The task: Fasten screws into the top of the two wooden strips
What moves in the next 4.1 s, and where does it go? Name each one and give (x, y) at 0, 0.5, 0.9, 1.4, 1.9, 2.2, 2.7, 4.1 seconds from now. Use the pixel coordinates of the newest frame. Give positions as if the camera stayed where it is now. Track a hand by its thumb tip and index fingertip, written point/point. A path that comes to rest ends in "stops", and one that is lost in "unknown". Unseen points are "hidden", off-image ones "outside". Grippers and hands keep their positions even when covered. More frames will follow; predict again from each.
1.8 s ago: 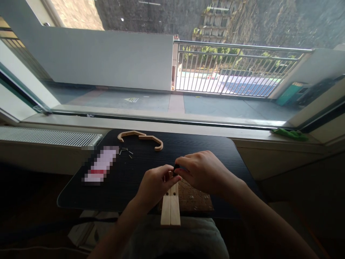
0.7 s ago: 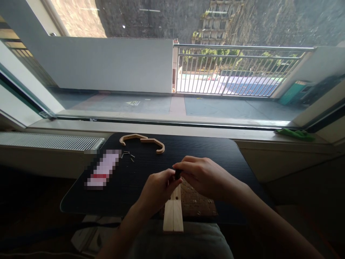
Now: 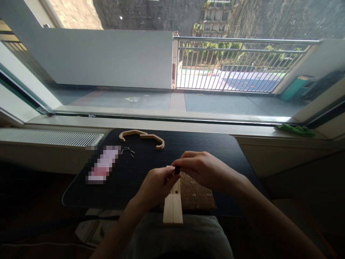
left hand: (178, 175)/(174, 183) (178, 174)/(177, 171) (179, 173)/(179, 170) (180, 172)/(179, 169) (180, 171)/(177, 171) (181, 171)/(177, 170) (179, 172)/(175, 171) (179, 173)/(175, 172)
right hand: (180, 168)/(172, 170) (180, 167)/(176, 168) (179, 167)/(180, 168) (179, 167)/(184, 171) (176, 169)/(182, 169) (175, 170)/(180, 169) (176, 168)/(178, 162) (179, 168)/(170, 168)

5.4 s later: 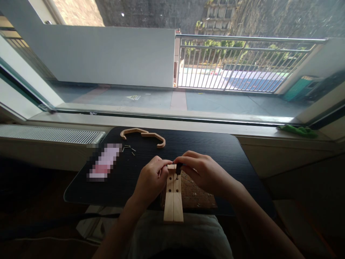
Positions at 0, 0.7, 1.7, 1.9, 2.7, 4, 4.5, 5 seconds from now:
left hand: (166, 166)/(173, 165) (170, 169)/(175, 168) (174, 182)/(173, 168) (174, 182)/(173, 169) (172, 179)/(173, 168) (179, 172)/(177, 168) (181, 171)/(179, 169) (183, 171)/(179, 173)
right hand: (183, 166)/(172, 164) (182, 167)/(173, 165) (181, 170)/(171, 167) (180, 169)/(171, 167) (178, 168)/(169, 166) (178, 168)/(178, 169) (180, 168)/(185, 171) (178, 169)/(188, 173)

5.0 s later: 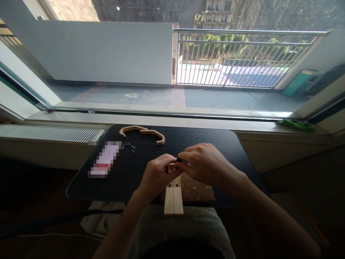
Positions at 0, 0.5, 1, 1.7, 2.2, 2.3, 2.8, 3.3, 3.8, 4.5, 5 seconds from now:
left hand: (182, 166)/(178, 168) (183, 165)/(179, 166) (181, 166)/(180, 160) (181, 167)/(177, 174) (180, 167)/(175, 173) (179, 167)/(178, 166) (182, 167)/(176, 171) (182, 166)/(179, 170) (180, 168)/(179, 171) (179, 168)/(179, 166) (173, 176)/(169, 160)
right hand: (177, 164)/(187, 168) (178, 164)/(186, 166) (183, 161)/(173, 153) (181, 161)/(170, 157) (179, 164)/(172, 160) (179, 164)/(173, 159) (180, 163)/(175, 158) (179, 166)/(176, 159) (182, 162)/(171, 155) (179, 165)/(172, 159) (179, 164)/(172, 161)

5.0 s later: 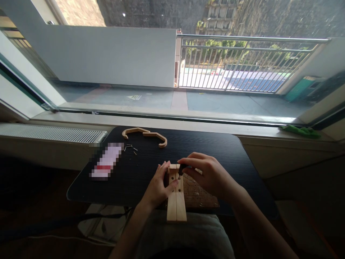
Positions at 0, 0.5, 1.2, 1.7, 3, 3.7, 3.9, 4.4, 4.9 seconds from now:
left hand: (175, 180)/(171, 163) (177, 181)/(175, 165) (179, 184)/(176, 168) stops
right hand: (184, 168)/(176, 165) (182, 169)/(175, 166) (181, 168)/(179, 168) (184, 169)/(182, 171) (179, 167)/(178, 167) (176, 172)/(183, 171) (174, 172)/(185, 171) (177, 168)/(191, 172) (175, 168)/(175, 167)

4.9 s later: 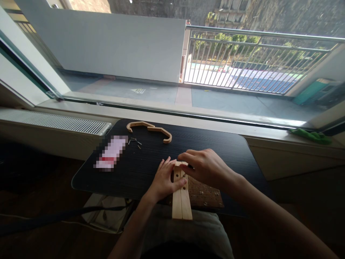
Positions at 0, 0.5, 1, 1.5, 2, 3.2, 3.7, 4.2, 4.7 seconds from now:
right hand: (181, 165)/(181, 164) (180, 165)/(189, 166) (191, 168)/(192, 169) (188, 167)/(191, 164) (188, 172)/(193, 169) (193, 170)/(194, 169) (192, 167)/(195, 165) (188, 167)/(196, 164) (185, 166)/(194, 164)

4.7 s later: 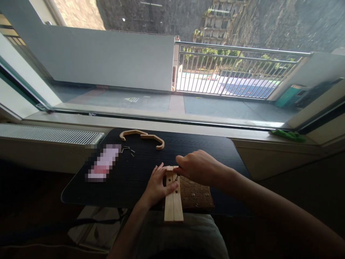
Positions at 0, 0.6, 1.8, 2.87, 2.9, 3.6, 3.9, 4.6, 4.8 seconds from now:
left hand: (175, 183)/(173, 171) (175, 184)/(173, 172) (175, 183)/(173, 171) (171, 178)/(172, 171) (171, 178)/(172, 171) (172, 183)/(174, 169) stops
right hand: (175, 169)/(183, 167) (180, 179)/(174, 177) (173, 174)/(180, 170) (172, 174)/(182, 170) (172, 174)/(182, 170) (171, 173)/(182, 169) (171, 172)/(182, 169) (170, 172)/(184, 171) (170, 169)/(182, 168)

